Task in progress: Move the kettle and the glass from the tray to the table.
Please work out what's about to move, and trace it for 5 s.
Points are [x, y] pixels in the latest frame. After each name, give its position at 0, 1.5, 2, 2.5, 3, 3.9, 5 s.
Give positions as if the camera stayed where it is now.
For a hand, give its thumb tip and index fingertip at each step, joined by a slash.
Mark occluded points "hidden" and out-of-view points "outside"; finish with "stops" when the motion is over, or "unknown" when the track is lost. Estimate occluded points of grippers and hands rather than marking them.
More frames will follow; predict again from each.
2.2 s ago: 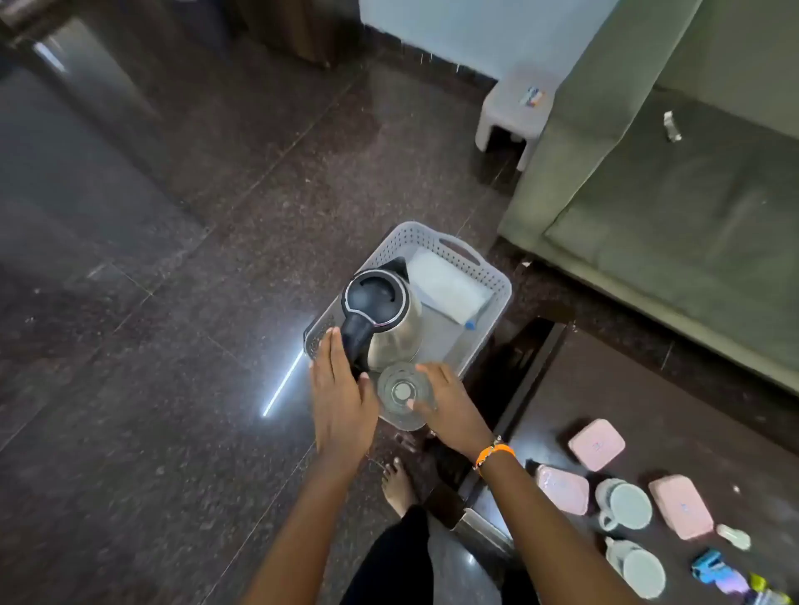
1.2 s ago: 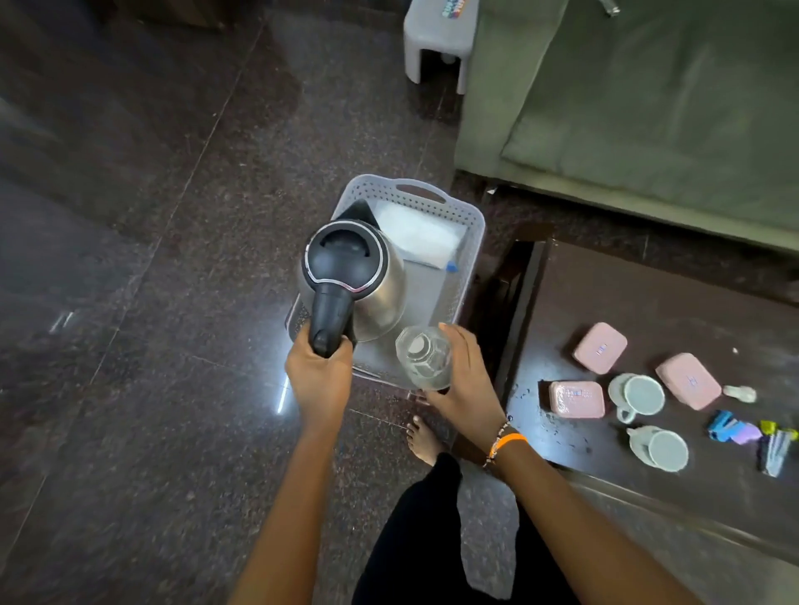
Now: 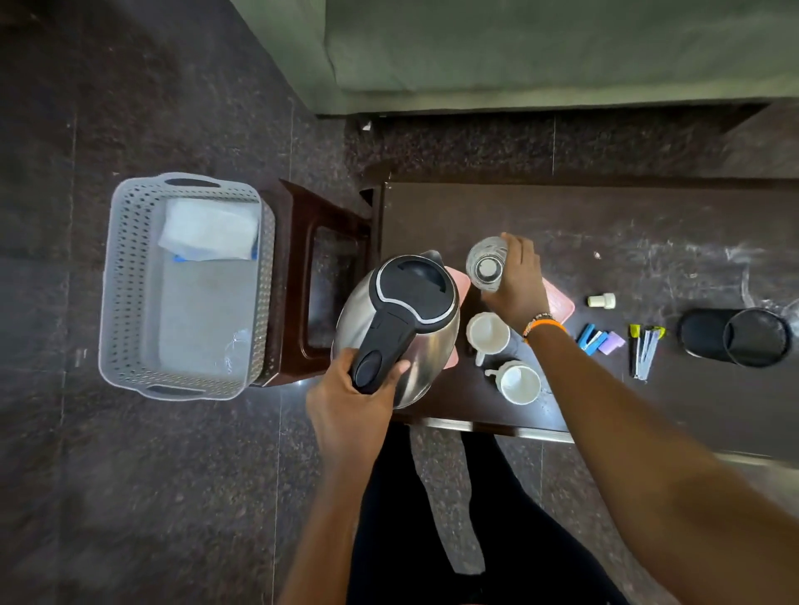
steel electric kettle: [402, 327] [486, 323] [483, 321] [479, 324] [477, 327] [471, 331] [467, 339]
left hand: [407, 361]/[381, 373] [480, 329]/[451, 341] [477, 325]/[452, 335] [475, 327]/[451, 337] [474, 328]/[449, 338] [468, 330]/[444, 335] [466, 332]/[442, 339]
right hand: [485, 288]/[504, 237] [513, 302]/[515, 253] stops

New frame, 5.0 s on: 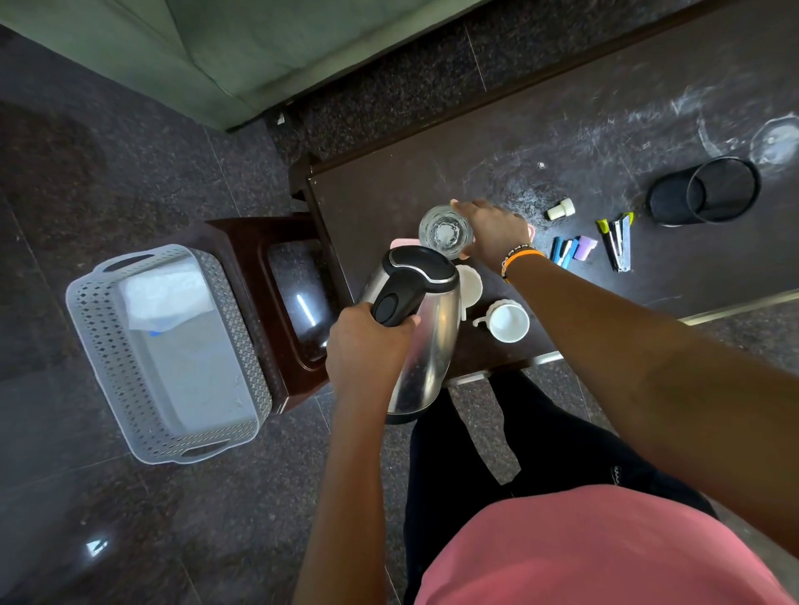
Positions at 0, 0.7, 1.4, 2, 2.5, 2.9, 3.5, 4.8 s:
left hand: [414, 313]/[395, 328] [420, 306]/[400, 318] [417, 304]/[395, 312] [423, 308]/[404, 315] [419, 306]/[397, 311] [421, 304]/[401, 310] [427, 305]/[407, 313] [423, 300]/[400, 309]

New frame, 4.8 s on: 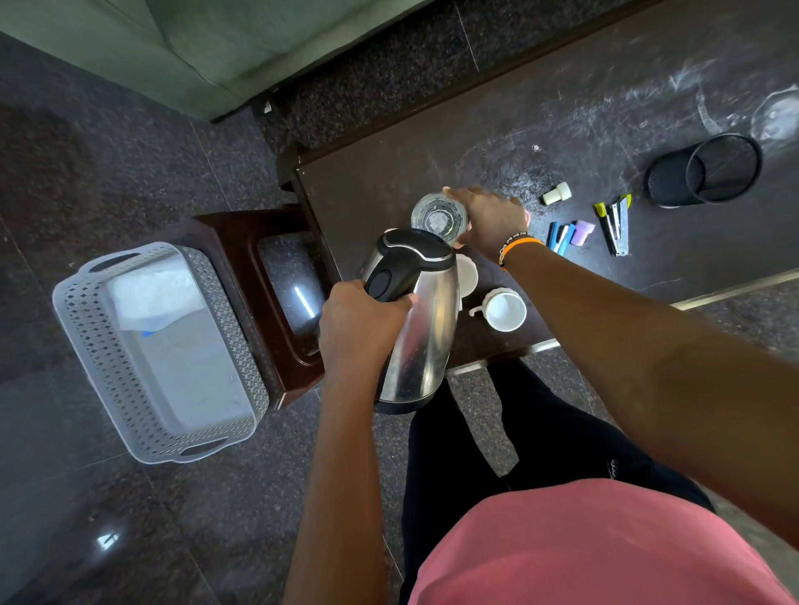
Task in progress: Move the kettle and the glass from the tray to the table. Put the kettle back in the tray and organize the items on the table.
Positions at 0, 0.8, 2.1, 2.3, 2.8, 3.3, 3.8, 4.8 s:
steel electric kettle: [413, 312] [414, 313] [370, 322] [313, 344] [123, 394] [139, 373] [156, 389] [156, 389]
clear drinking glass: [439, 218] [439, 219] [442, 214] [442, 214] [442, 214] [442, 214] [442, 214] [442, 199]
left hand: [416, 292]/[392, 302] [417, 294]/[393, 299] [352, 410]/[327, 397] [281, 463]/[248, 468] [92, 512]/[72, 539] [105, 469]/[79, 476] [238, 422]/[234, 408] [452, 282]/[455, 270]
right hand: [458, 238]/[449, 187] [457, 239]/[448, 188] [413, 284]/[398, 259] [357, 327]/[333, 313] [196, 428]/[149, 390] [240, 399]/[218, 373] [279, 359]/[267, 350] [464, 231]/[436, 171]

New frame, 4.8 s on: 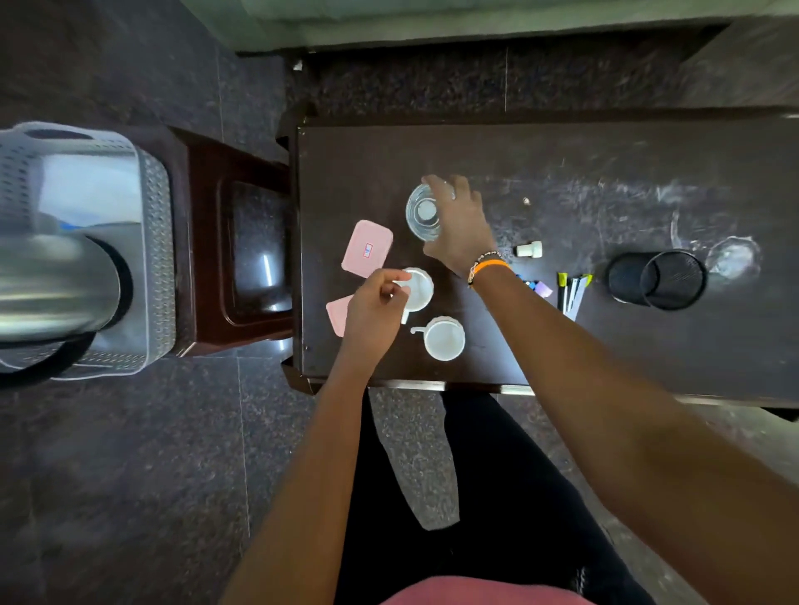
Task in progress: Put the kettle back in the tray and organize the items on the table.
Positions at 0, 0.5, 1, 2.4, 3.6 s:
clear drinking glass: [426, 211] [518, 201] [522, 208] [528, 198] [528, 198]
clear zip bag of tissues: [87, 191] [87, 191] [87, 191] [60, 187] [411, 295]
left hand: [402, 288]/[410, 278] [459, 251]/[467, 240] [440, 252]/[460, 245] [89, 321]/[86, 306] [405, 325]/[414, 323]
right hand: [433, 247]/[428, 180] [514, 233]/[537, 170] [514, 231]/[543, 175] [108, 222]/[108, 213] [420, 295]/[434, 278]

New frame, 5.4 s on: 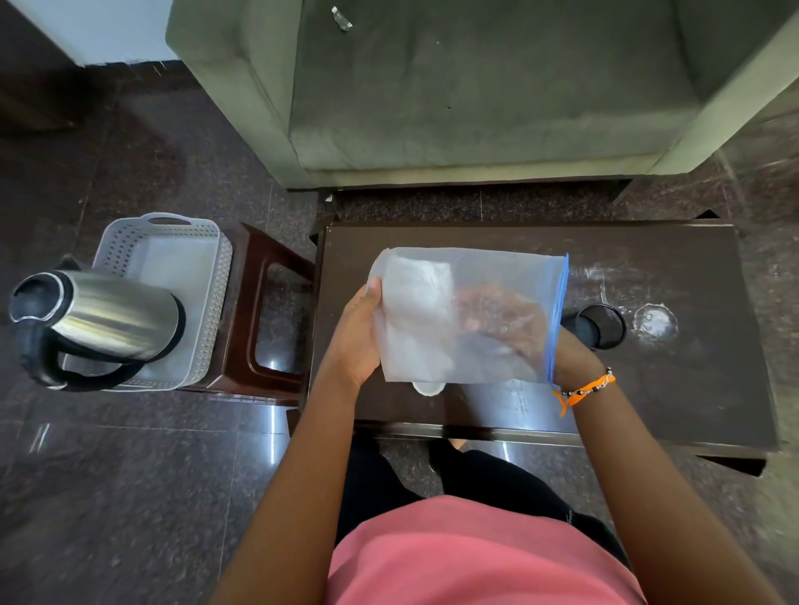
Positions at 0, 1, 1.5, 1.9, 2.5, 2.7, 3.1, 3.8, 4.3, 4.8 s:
clear zip bag of tissues: hidden [463, 326] [441, 344] [456, 355] [477, 367] [489, 351] [493, 376] [517, 384] [510, 359] [510, 390]
folded white tissue: hidden [446, 314] [484, 328] [527, 313] [489, 326] [539, 319] [621, 315] [586, 321] [600, 321] [600, 321]

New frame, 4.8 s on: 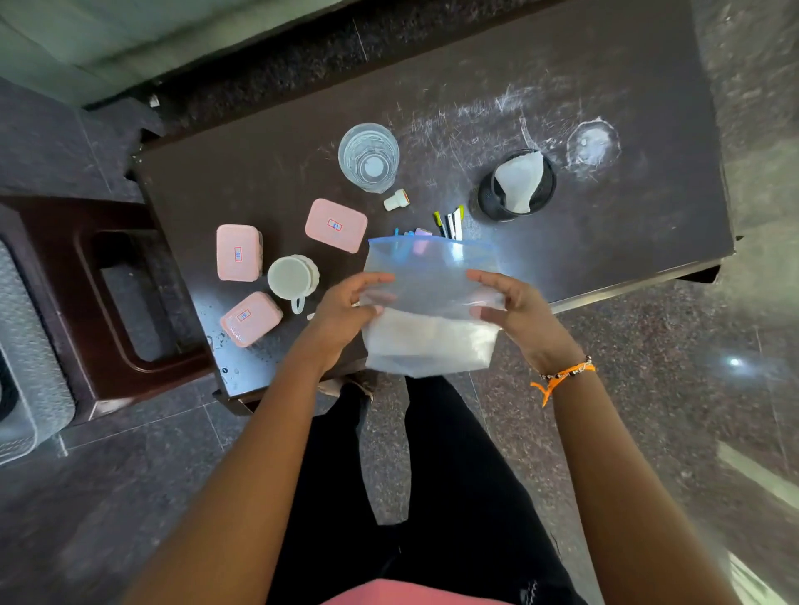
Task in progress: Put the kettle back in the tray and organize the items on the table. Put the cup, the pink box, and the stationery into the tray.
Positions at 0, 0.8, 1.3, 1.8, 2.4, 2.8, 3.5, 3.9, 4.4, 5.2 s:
clear zip bag of tissues: [431, 306] [427, 273] [416, 271] stops
folded white tissue: [519, 181] [519, 181] [518, 172] [519, 174] [517, 174] [521, 177] [418, 138] [420, 136] stops
black mesh pen holder: [516, 188] [516, 188] [516, 188] [516, 188] [516, 188] [523, 178] [422, 137] [426, 136] stops
left hand: [379, 315]/[389, 277] [421, 257]/[426, 241] [472, 227]/[485, 185] [472, 225]/[496, 191] [467, 230]/[495, 195] [463, 224]/[491, 208] [361, 215]/[353, 182] [370, 214]/[361, 184] [326, 312]/[335, 300] [270, 312]/[285, 315]
right hand: [472, 320]/[464, 279] [536, 226]/[541, 217] [520, 187]/[543, 170] [538, 182]/[541, 169] [537, 191]/[537, 169] [534, 203]/[558, 153] [423, 172]/[428, 96] [428, 168]/[428, 92] [375, 256]/[369, 238] [348, 313]/[352, 309]

